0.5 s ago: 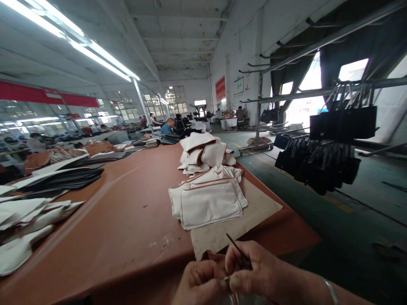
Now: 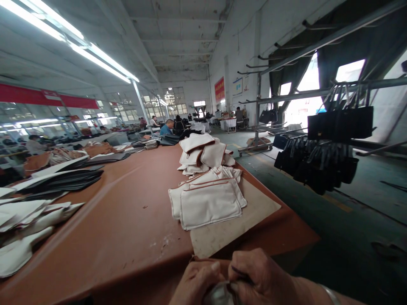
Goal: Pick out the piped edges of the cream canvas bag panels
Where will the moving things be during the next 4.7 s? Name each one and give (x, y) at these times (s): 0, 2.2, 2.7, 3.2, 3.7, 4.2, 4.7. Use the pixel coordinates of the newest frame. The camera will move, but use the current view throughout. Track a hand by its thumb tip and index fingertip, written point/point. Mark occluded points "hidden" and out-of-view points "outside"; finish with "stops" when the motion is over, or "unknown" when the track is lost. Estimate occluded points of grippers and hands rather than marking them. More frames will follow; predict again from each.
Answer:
red-handled thread snips: hidden (243, 257) (212, 265) (229, 240) (236, 258) (237, 257) (236, 260)
cream canvas bag panel with brown trim: (221, 292) (228, 297) (202, 302) (216, 289) (225, 298) (230, 299) (232, 301)
right hand: (232, 285)/(239, 294) outside/(247, 303) outside/(196, 294) (223, 272)/(211, 265) (227, 301)/(231, 293) (232, 299)/(233, 293) (235, 304)/(237, 298)

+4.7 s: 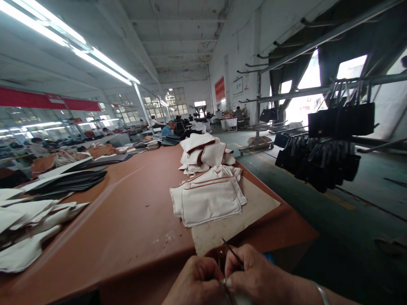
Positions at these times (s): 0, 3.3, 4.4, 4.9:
red-handled thread snips: (233, 252) (227, 159) (220, 222) (221, 257)
cream canvas bag panel with brown trim: (229, 290) (197, 142) stops
cream canvas bag panel with brown trim: (211, 203) (209, 190) (189, 246) (198, 281)
left hand: (225, 292)/(220, 296) (208, 192)/(209, 185) (181, 248)/(182, 257) (208, 287)/(209, 300)
right hand: (231, 292)/(233, 286) (218, 160)/(219, 163) (215, 256)/(212, 251) (215, 287)/(223, 282)

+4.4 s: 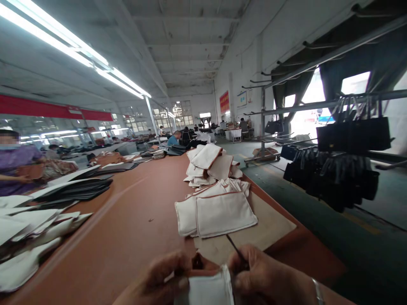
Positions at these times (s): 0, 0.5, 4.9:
red-handled thread snips: (237, 250) (241, 299) (260, 269)
cream canvas bag panel with brown trim: (209, 286) outside outside
left hand: (198, 288)/(197, 297) outside outside
right hand: (233, 296)/(228, 287) outside (259, 302)/(258, 302)

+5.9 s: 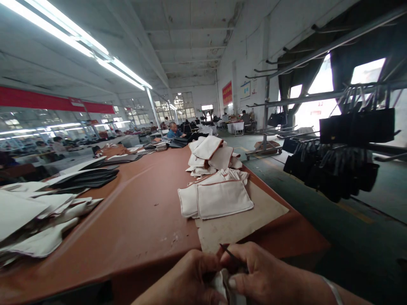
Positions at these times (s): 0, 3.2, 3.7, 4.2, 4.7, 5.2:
red-handled thread snips: (234, 258) (257, 254) (236, 180) (228, 152) (217, 184) (223, 216)
cream canvas bag panel with brown trim: (226, 286) (240, 269) (221, 172) (214, 140) stops
cream canvas bag panel with brown trim: (225, 199) (225, 199) (225, 199) (225, 199) (225, 205) (207, 235)
right hand: (233, 288)/(224, 277) (247, 279)/(250, 284) unknown

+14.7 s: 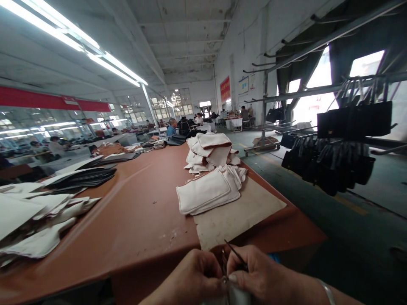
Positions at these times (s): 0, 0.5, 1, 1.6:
red-handled thread snips: (236, 253) (240, 256) (244, 260) (246, 261)
cream canvas bag panel with brown trim: (230, 290) (230, 284) (230, 281) (236, 288)
left hand: (230, 295)/(219, 290) (232, 295)/(226, 300) unknown
right hand: (236, 285)/(235, 283) (237, 289)/(236, 291) (240, 304)/(240, 293) (248, 295)/(245, 290)

